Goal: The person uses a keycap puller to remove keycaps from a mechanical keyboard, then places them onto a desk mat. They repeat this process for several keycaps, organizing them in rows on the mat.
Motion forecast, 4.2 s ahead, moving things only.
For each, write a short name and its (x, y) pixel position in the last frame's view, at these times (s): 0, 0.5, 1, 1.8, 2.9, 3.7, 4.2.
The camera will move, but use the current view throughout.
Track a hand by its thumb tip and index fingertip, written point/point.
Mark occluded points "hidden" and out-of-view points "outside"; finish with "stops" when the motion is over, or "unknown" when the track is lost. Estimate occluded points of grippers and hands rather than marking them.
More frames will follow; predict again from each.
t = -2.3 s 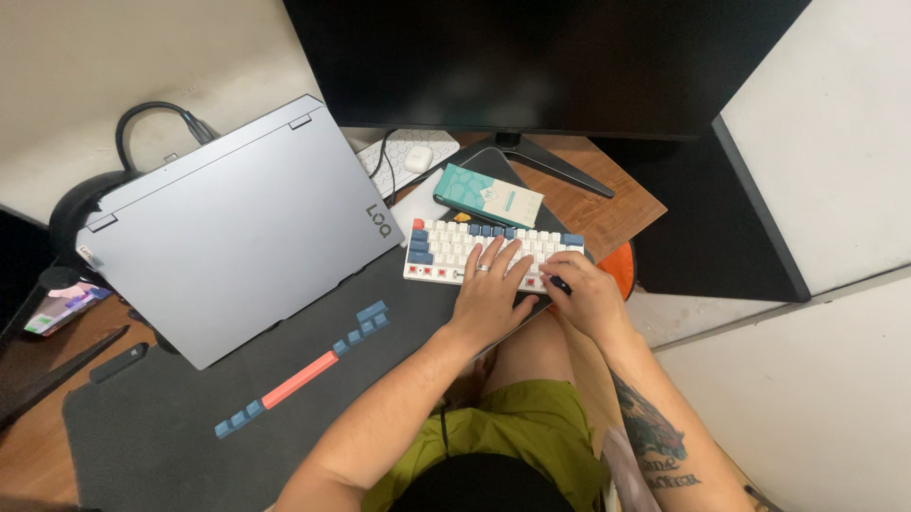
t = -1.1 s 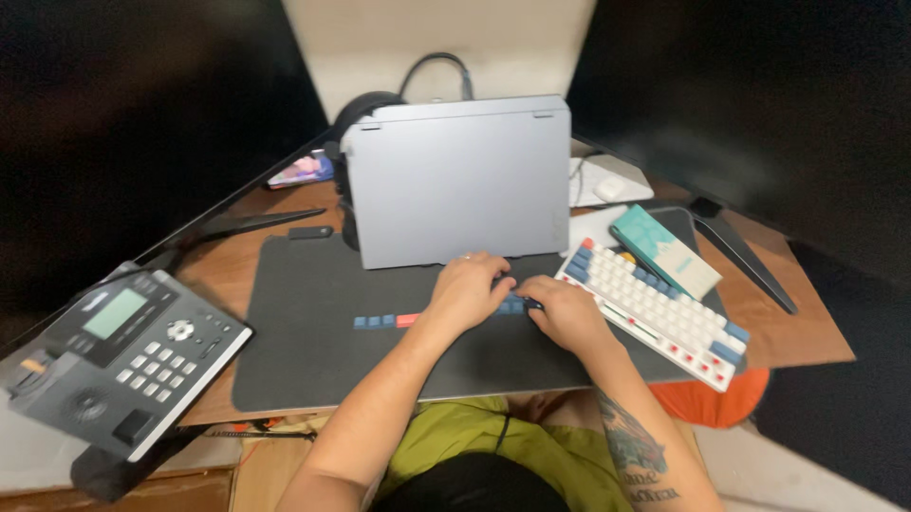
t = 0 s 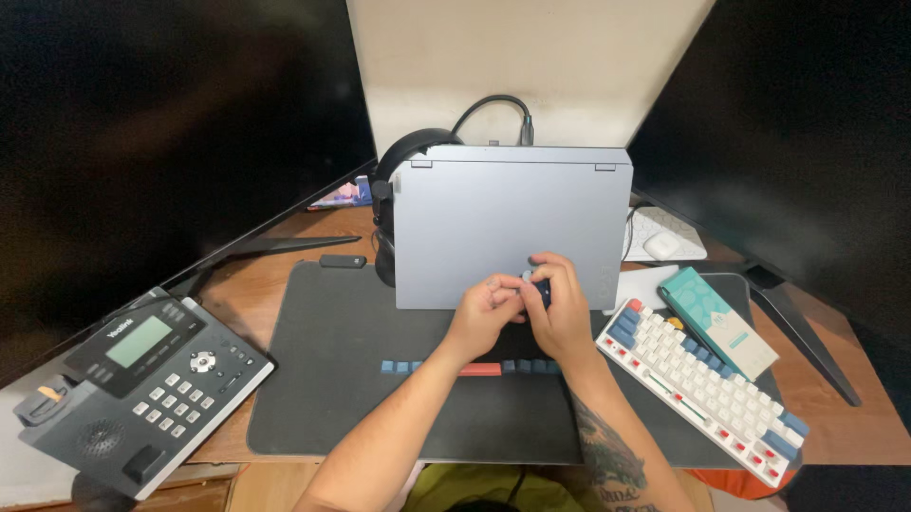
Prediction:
dark polka-dot cloth: (542, 289) (519, 282) (511, 290) (544, 282) (521, 299) (512, 306) (468, 329)
wide blue keycap: (527, 277) (497, 278) (492, 281) (506, 281) (494, 285) (490, 289) hidden
left hand: (521, 292)/(526, 283) (504, 281)/(513, 271) (499, 287)/(509, 261) (491, 278)/(496, 267) (491, 281)/(495, 269) (495, 291)/(503, 277) (465, 323)/(464, 289)
right hand: (527, 282)/(535, 275) (514, 295)/(509, 267) (508, 300)/(505, 277) (537, 286)/(540, 261) (508, 305)/(514, 275) (506, 311)/(507, 283) (476, 345)/(470, 316)

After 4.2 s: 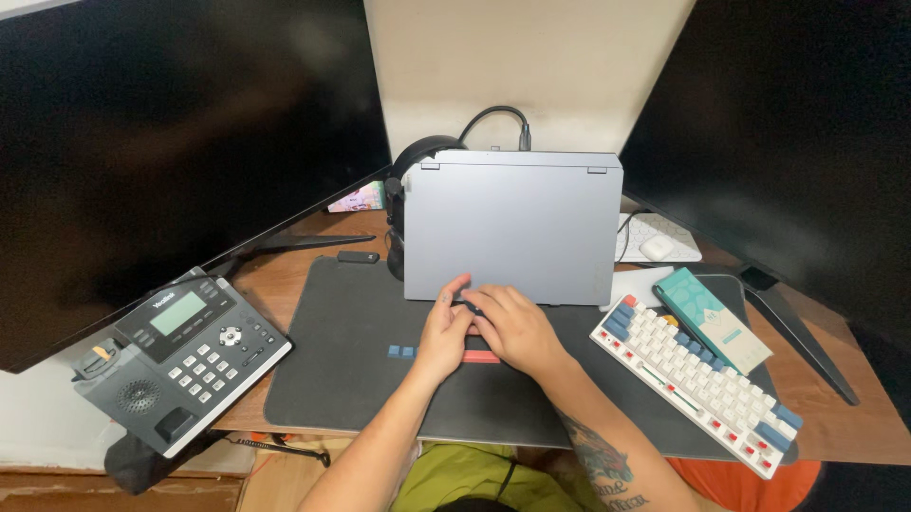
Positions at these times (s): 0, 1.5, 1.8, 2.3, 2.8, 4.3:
dark polka-dot cloth: (470, 306) (515, 286) (503, 290) (512, 290) (526, 289) (573, 322)
wide blue keycap: hidden (506, 282) (504, 281) (500, 281) (501, 278) (546, 306)
left hand: (469, 306)/(469, 276) (498, 290)/(505, 275) (490, 288)/(495, 258) (490, 280)/(500, 267) (497, 286)/(500, 272) (537, 317)/(538, 300)
right hand: (477, 321)/(471, 293) (506, 290)/(511, 262) (501, 298)/(496, 270) (503, 293)/(505, 268) (514, 283)/(517, 268) (554, 318)/(565, 302)

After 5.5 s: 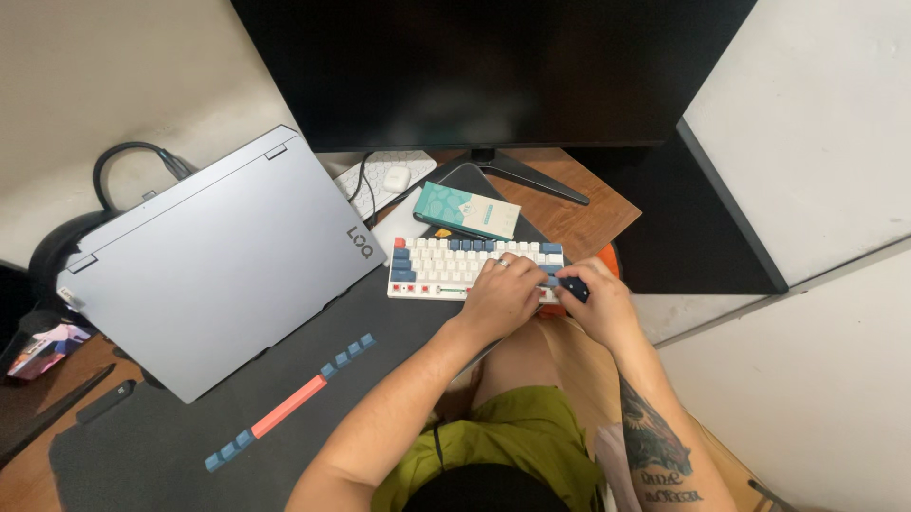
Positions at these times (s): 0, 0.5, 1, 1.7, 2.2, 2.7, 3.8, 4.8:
dark polka-dot cloth: (575, 289) (578, 291) (569, 291) (488, 283) (243, 357) (271, 339) (265, 327) (173, 462)
small blue keycap: (214, 462) (214, 462) (214, 462) (214, 462) (214, 462) (214, 462) (214, 462) (189, 482)
left hand: (537, 292)/(543, 280) (535, 295)/(537, 290) (532, 293)/(534, 288) (449, 300)/(452, 286) outside outside/(276, 485) (198, 358)/(175, 318) outside
right hand: (556, 291)/(561, 275) (563, 294)/(556, 285) (558, 291)/(555, 278) (469, 283)/(462, 267) (226, 363)/(215, 348) (248, 343)/(237, 325) (248, 337)/(242, 320) (174, 478)/(149, 458)

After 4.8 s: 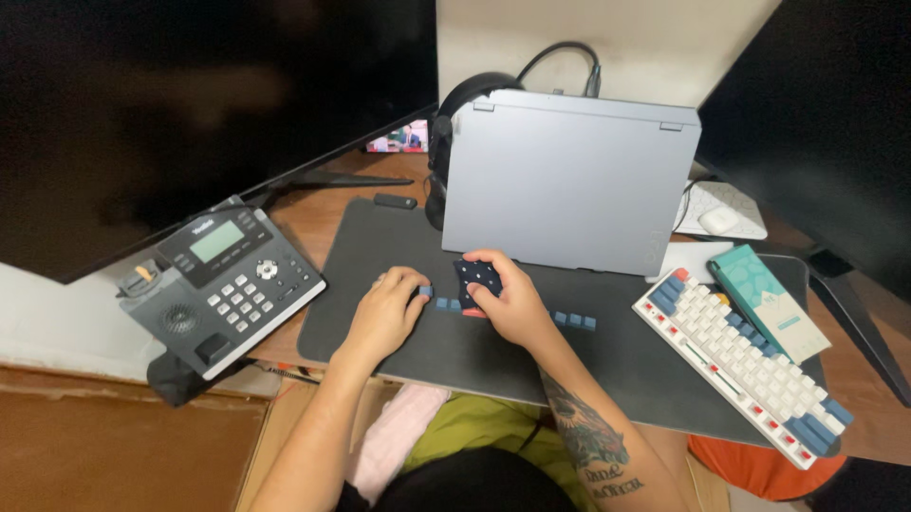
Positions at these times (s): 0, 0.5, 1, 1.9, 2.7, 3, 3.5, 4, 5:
dark polka-dot cloth: (477, 279) (527, 281) (593, 301) (706, 341) (687, 331) (613, 305) (461, 290) (559, 291) (621, 312)
small blue keycap: (426, 290) hidden hidden (660, 301) (651, 303) stops
left hand: (424, 298)/(424, 284) (514, 272)/(527, 256) (573, 286)/(582, 269) (673, 302)/(687, 293) (668, 310)/(676, 299) (543, 283)/(546, 267) (436, 308)/(434, 290) (547, 292)/(560, 268) (609, 304)/(617, 282)
right hand: (471, 288)/(467, 263) (536, 288)/(530, 267) (589, 306)/(591, 281) (693, 340)/(701, 312) (683, 333)/(683, 305) (605, 309)/(621, 281) (458, 296)/(460, 277) (564, 302)/(563, 279) (614, 318)/(621, 294)

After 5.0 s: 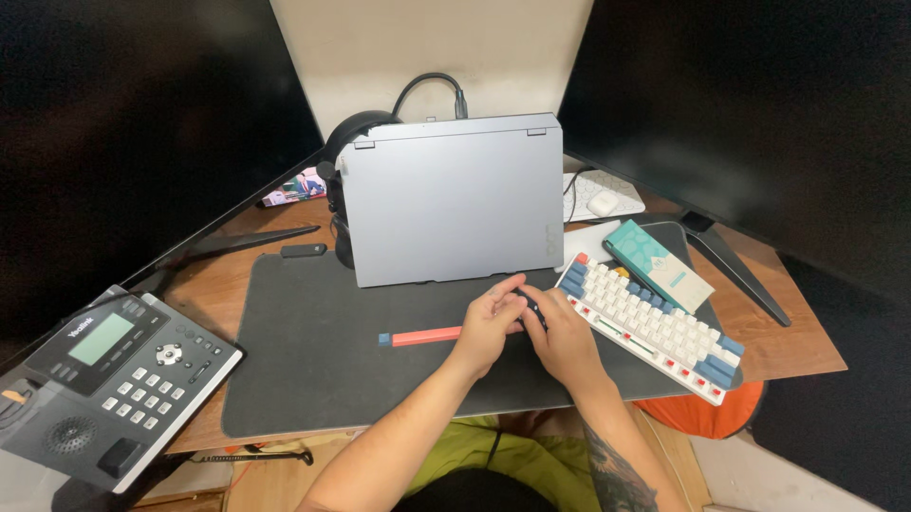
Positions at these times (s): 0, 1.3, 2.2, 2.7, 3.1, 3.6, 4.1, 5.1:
dark polka-dot cloth: (530, 306) (625, 328) (621, 320) (466, 311) (399, 330) (466, 310) (511, 332) (555, 322)
small blue keycap: (384, 338) (384, 338) (384, 338) (384, 338) (389, 340) hidden hidden (546, 291)
left hand: (520, 301)/(524, 279) (600, 304)/(608, 293) (564, 304)/(573, 283) (380, 323)/(381, 310) (378, 349)/(374, 335) (454, 296)/(460, 279) (504, 298)/(517, 288) (543, 302)/(551, 282)
right hand: (525, 313)/(526, 289) (614, 330)/(615, 304) (609, 321)/(615, 295) (457, 314)/(476, 291) (389, 338)/(399, 318) (471, 300)/(467, 274) (511, 317)/(515, 298) (563, 306)/(564, 292)

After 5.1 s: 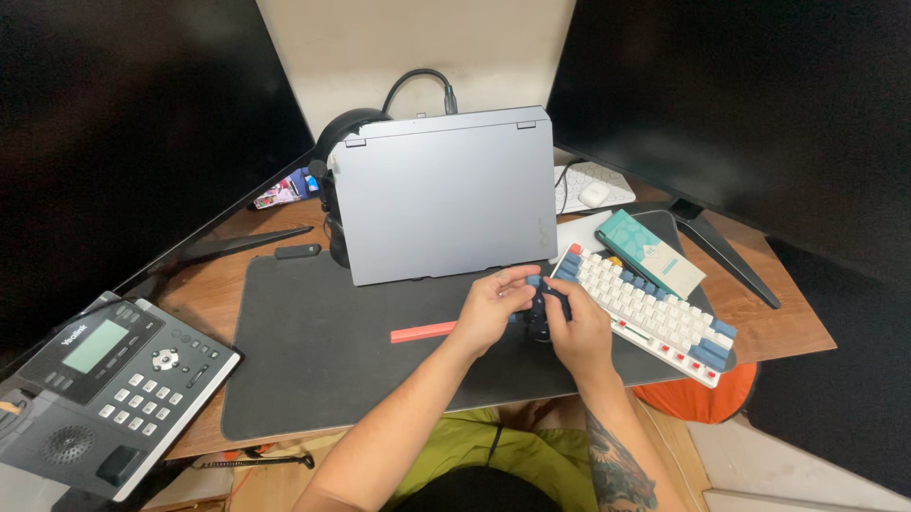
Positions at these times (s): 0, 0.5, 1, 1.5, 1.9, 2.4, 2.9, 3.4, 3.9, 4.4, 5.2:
dark polka-dot cloth: (542, 310) (602, 336) (606, 336) (598, 332) (565, 317) (434, 325) (503, 308) (617, 315) (607, 319) (608, 339) (675, 296)
small blue keycap: (534, 282) (581, 299) (596, 294) (593, 296) stops
coral red spacebar keycap: (424, 331) (424, 331) (424, 331) (424, 331) (424, 331) (397, 336) (484, 297) (591, 299) (582, 295) (583, 290) (585, 308)
left hand: (530, 292)/(538, 272) (585, 305)/(589, 291) (597, 298)/(606, 287) (591, 302)/(602, 287) (487, 287)/(485, 269) (386, 348)/(382, 336) (488, 301)/(489, 295) (585, 288)/(591, 286) (579, 294)/(585, 289) (560, 271)/(568, 265) (565, 282)/(570, 278)
right hand: (550, 294)/(550, 280) (603, 324)/(604, 307) (611, 324)/(610, 299) (602, 317)/(597, 297) (562, 304)/(581, 289) (427, 323)/(431, 304) (503, 288)/(500, 279) (603, 315)/(613, 293) (598, 315)/(601, 295) (630, 307)/(623, 294) (713, 287)/(711, 277)

